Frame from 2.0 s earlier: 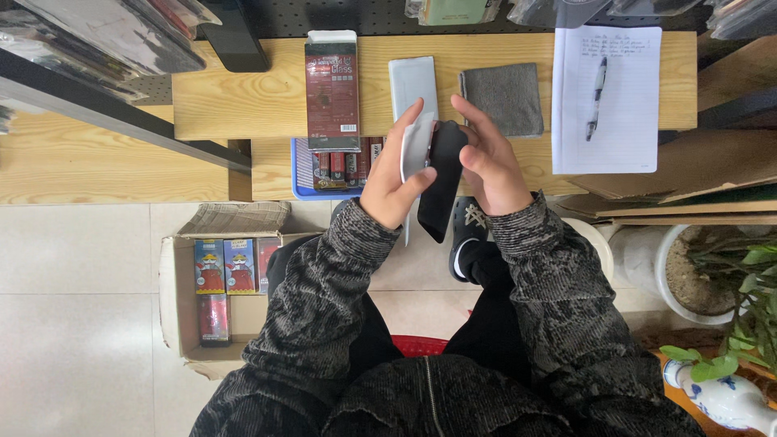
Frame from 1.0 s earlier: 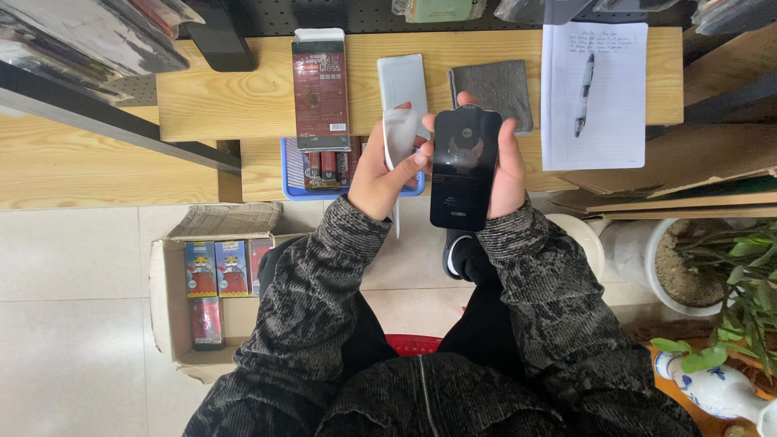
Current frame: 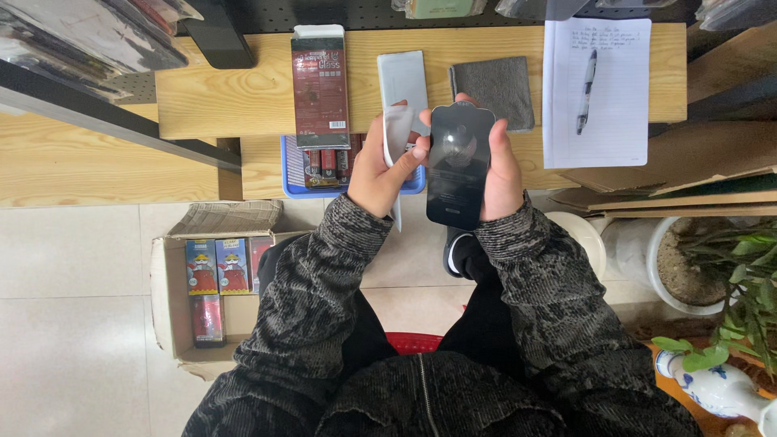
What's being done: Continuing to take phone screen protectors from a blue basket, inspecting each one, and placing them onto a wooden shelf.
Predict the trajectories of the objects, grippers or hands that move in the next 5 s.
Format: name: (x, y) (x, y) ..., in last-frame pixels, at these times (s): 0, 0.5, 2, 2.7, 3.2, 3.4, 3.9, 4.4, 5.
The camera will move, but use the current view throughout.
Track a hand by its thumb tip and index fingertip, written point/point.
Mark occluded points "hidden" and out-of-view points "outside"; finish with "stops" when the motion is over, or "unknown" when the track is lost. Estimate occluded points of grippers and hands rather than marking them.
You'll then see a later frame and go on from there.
black glass screen protector: (459, 165) (475, 152) (463, 164) (487, 120) (479, 123) (475, 126) hidden hidden hidden
white protector sleeve: (397, 146) (406, 158) (413, 185) (417, 154) (412, 165) (414, 163) (406, 177) (415, 177) (391, 155)
left hand: (422, 150)/(401, 109) (407, 157)/(423, 139) (428, 162)/(427, 159) (423, 160)/(425, 151) (424, 162)/(431, 153) (428, 164)/(434, 154) (419, 144)/(422, 147) (435, 172)/(430, 160) (391, 125)/(389, 126)
right hand: (501, 126)/(457, 102) (523, 123)/(505, 83) (503, 117)/(481, 86) (559, 89)/(549, 81) (528, 89)/(534, 82) (505, 96)/(527, 81) (416, 169)/(415, 135) (438, 151)/(440, 125) (388, 215)/(398, 228)

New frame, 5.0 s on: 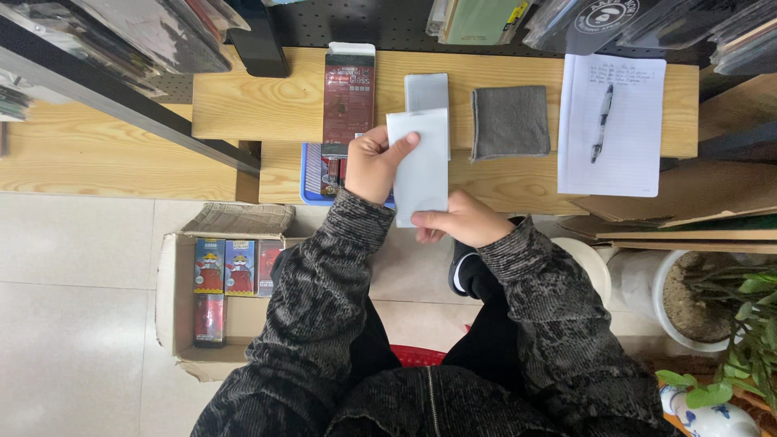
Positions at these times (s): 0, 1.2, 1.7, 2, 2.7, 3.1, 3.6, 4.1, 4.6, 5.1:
white protector sleeve: (419, 168) (458, 187) (343, 101) (351, 102) stops
white protector sleeve: (427, 93) (427, 93) (427, 93) (421, 119) (430, 119) (429, 128) (417, 165) (442, 177) (430, 173) (435, 169)
black glass screen protector: hidden hidden hidden hidden hidden hidden hidden (430, 115) (418, 108) (417, 94)
left hand: (417, 140)/(415, 141) (454, 182)/(449, 185) (346, 120)/(335, 109) (358, 130)/(341, 114) (372, 135)/(340, 114) (380, 110)/(367, 100) (369, 135)/(447, 145) (386, 141)/(468, 165) (383, 147)/(456, 165) (378, 134)/(455, 155)
right hand: (408, 225)/(416, 239) (506, 132)/(491, 149) (444, 165)/(447, 164) (436, 156)/(457, 154) (432, 150)/(453, 159) (439, 166)/(443, 180) (417, 214)/(413, 220) (417, 216)/(416, 219) (410, 229)/(409, 228) (418, 220)/(416, 221)

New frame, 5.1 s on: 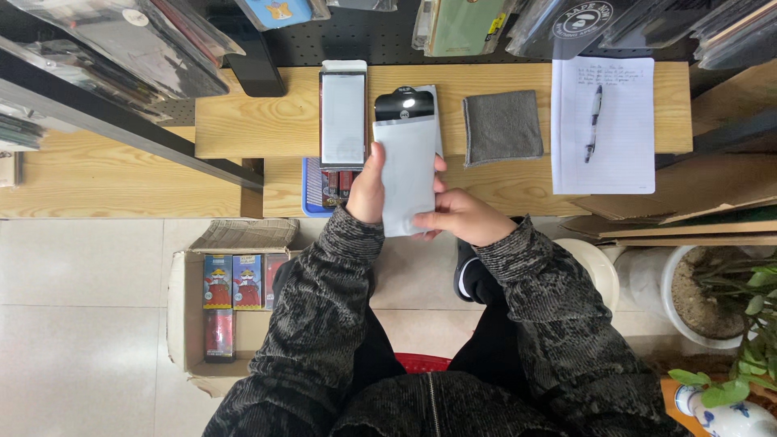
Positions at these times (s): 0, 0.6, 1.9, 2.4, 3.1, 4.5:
white protector sleeve: (407, 177) (463, 233) (420, 250) (413, 244) (359, 192) (353, 151)
black glass screen protector: (404, 106) (478, 162) (429, 201) (423, 196) (383, 169) (385, 168)
left hand: (367, 146)/(444, 162) (433, 188)/(506, 232) (401, 168)/(461, 181) (396, 171)/(435, 164) (346, 146)/(400, 140) (345, 141)/(409, 144)
right hand: (413, 226)/(411, 228) (517, 159)/(460, 136) (473, 161)/(455, 128) (442, 209)/(424, 154) (400, 273)/(372, 237) (387, 292)/(360, 248)

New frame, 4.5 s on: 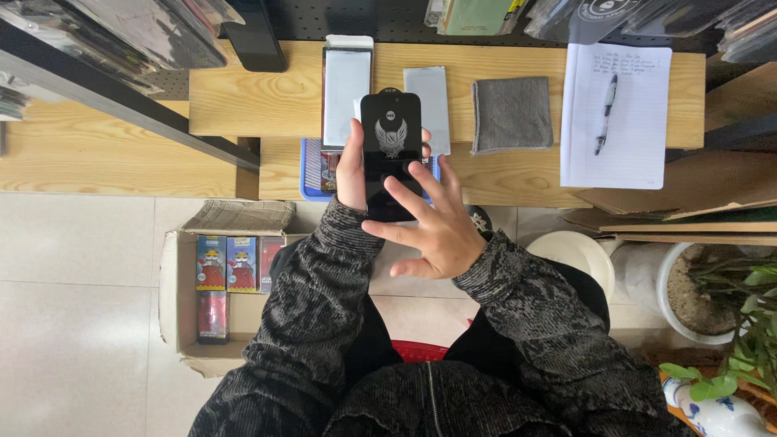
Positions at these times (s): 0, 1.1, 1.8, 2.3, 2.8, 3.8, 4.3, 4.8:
white protector sleeve: (359, 134) (375, 154) (431, 155) (395, 191) (382, 144) (377, 176) (387, 199) (389, 201)
black glass screen protector: (392, 153) (403, 156) (439, 203) (424, 179) (414, 164) (378, 135) (374, 140) (393, 149)
left hand: (351, 122)/(418, 128) (368, 129)/(433, 137) (433, 156)/(477, 159) (392, 148)/(448, 159) (387, 135)/(419, 135) (330, 110)/(380, 88) (325, 114)/(357, 82) (347, 116)/(402, 104)
right hand: (390, 282)/(363, 236) (394, 270)/(369, 223) (453, 205)/(442, 142) (464, 187)/(465, 121) (449, 199)/(440, 133) (409, 258)/(389, 202) (436, 240)/(424, 185) (409, 267)/(394, 216)

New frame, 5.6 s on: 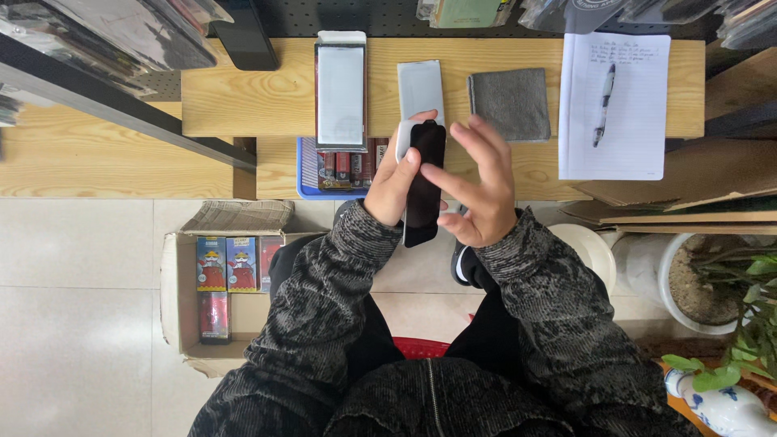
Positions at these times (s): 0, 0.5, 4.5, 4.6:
white protector sleeve: (403, 158) (388, 148) (389, 158) (390, 144)
black glass screen protector: (425, 182) (411, 170) (419, 181) (420, 178)
left hand: (414, 157)/(434, 115) (396, 136)/(405, 106) (388, 149)/(450, 159) (389, 149)/(448, 150)
right hand: (441, 231)/(422, 175) (424, 257)/(396, 212) (675, 394)/(758, 399) outside

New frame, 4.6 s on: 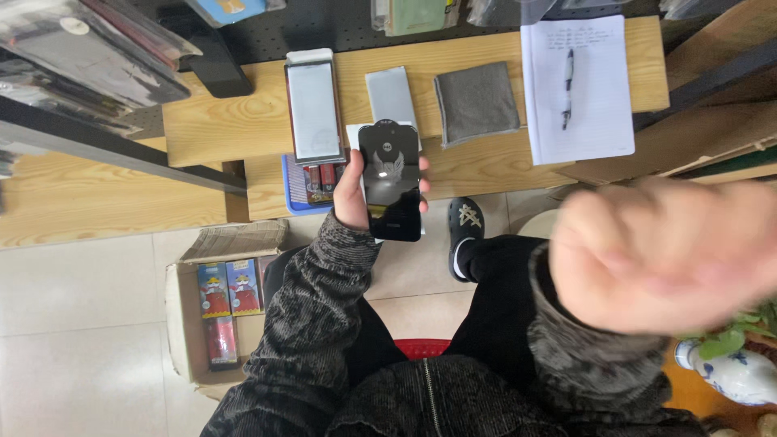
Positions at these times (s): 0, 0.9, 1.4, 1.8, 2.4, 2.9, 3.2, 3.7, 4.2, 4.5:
white protector sleeve: (357, 152) (401, 152) (404, 143) (410, 156) (414, 165) (416, 164) (418, 164) stops
black glass screen protector: (391, 181) (412, 164) (475, 132) (468, 174) (457, 176) (454, 174) (456, 174) stops
left hand: (357, 157)/(414, 151) (413, 172)/(412, 128) (402, 152)/(418, 145) (414, 160)/(412, 150) (423, 169)/(421, 163) (422, 173)/(421, 169) (425, 174)/(420, 171) (426, 174)/(422, 168) (425, 175)/(421, 170) (432, 175)/(427, 161)
right hand: outside/(728, 283) (418, 166)/(440, 109) (523, 100)/(508, 77) (523, 124)/(481, 101) (496, 139)/(466, 114) (489, 139)/(464, 112) (492, 138)/(466, 113) (503, 133)/(470, 112) (496, 136)/(469, 111) (496, 133)/(468, 112)

